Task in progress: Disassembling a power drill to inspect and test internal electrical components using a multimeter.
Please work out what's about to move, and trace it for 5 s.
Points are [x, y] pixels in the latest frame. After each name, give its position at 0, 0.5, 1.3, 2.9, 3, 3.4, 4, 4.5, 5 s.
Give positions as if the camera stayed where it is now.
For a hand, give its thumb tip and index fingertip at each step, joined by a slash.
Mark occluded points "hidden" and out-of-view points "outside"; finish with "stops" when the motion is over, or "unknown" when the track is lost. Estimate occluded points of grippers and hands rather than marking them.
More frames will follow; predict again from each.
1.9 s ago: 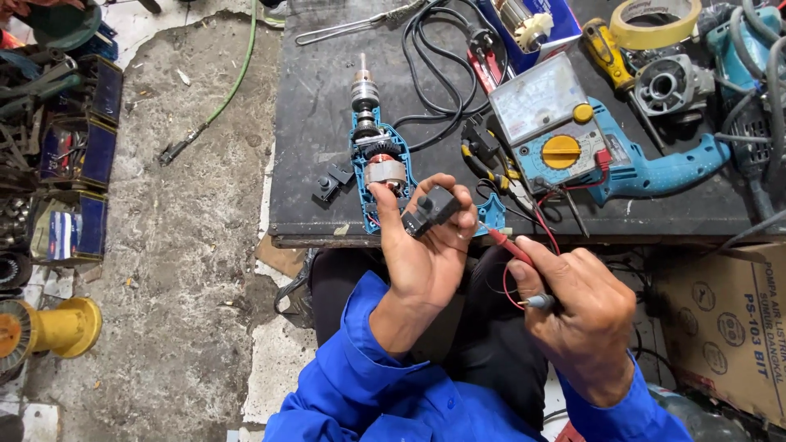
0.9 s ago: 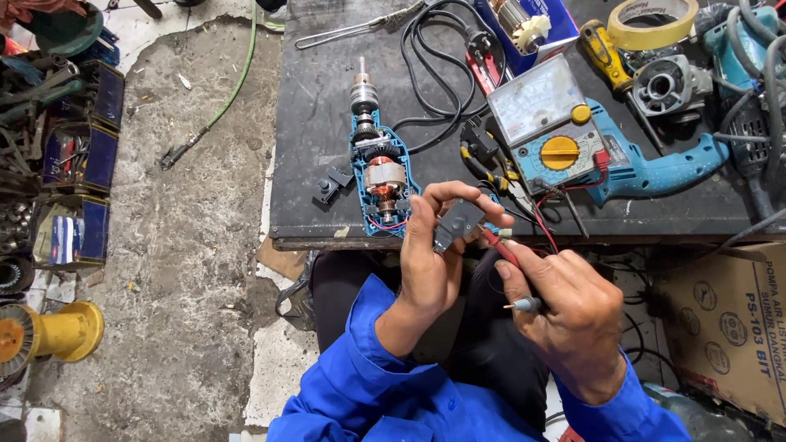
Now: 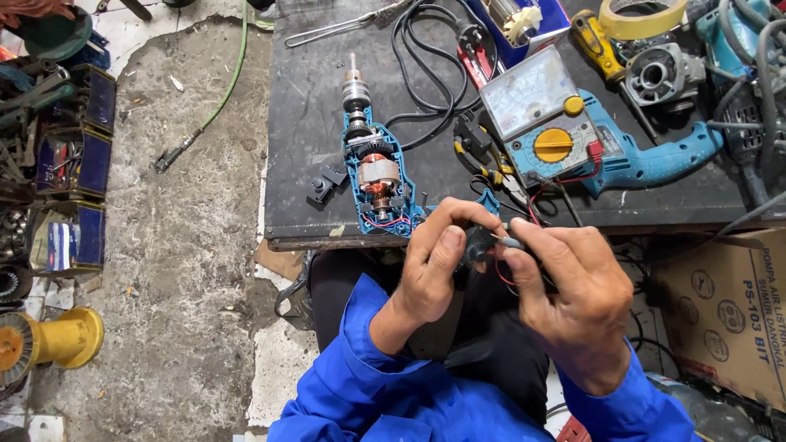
black trigger switch: [478, 243] [481, 246] [478, 245] [417, 240] [395, 236] [362, 262] [400, 257] [435, 266] [444, 234]
red multimeter probe: [481, 264] hidden hidden [688, 138] [691, 136] [670, 158] [618, 161] stops
gray-black multimeter probe: [513, 244] [508, 241] [504, 242] [699, 137] [698, 142] [682, 177] [625, 183] stops
left hand: [457, 230]/[493, 226] [462, 245]/[497, 229] [457, 251]/[493, 228] [395, 231]/[411, 216] [383, 242]/[385, 217] [352, 256]/[349, 250] [393, 272]/[380, 241] [417, 270]/[411, 255] [417, 249]/[410, 226]
right hand: [512, 249]/[517, 224] [505, 247]/[514, 223] [502, 248]/[511, 221] [662, 134]/[698, 135] [663, 144]/[696, 165] [653, 173]/[697, 182] [537, 241]/[548, 217] [448, 273]/[453, 249] [465, 240]/[476, 220]

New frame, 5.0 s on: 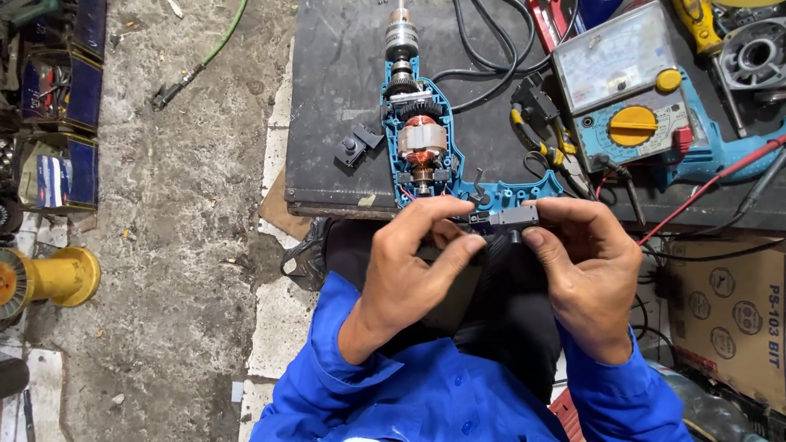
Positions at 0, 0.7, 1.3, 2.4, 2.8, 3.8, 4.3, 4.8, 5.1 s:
black trigger switch: [506, 221] [543, 219] [520, 193] [479, 185] stops
left hand: [475, 236]/[470, 209] [469, 218]/[469, 196] [459, 205]/[466, 157] [458, 198]/[450, 183] [439, 184]/[458, 178] [457, 192]/[454, 184] [460, 192]/[455, 183] [462, 193]/[459, 184] [464, 197]/[460, 190]
right hand: [525, 229]/[542, 207] [532, 227]/[563, 188] [519, 222]/[538, 186] [486, 209]/[497, 177] [491, 204]/[500, 173] stops

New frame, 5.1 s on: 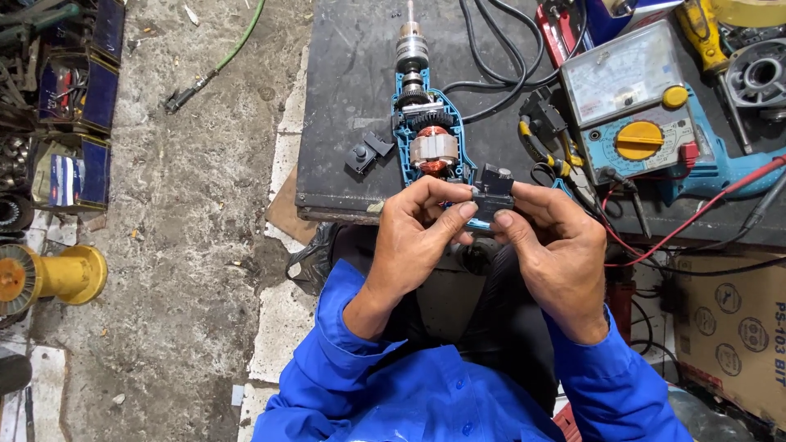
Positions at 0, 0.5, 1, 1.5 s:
black trigger switch: [493, 194] [491, 195] [497, 190] [510, 170]
right hand: [501, 215]/[509, 189] [499, 217]/[509, 187] [508, 207]/[521, 178] [681, 91]/[689, 101]

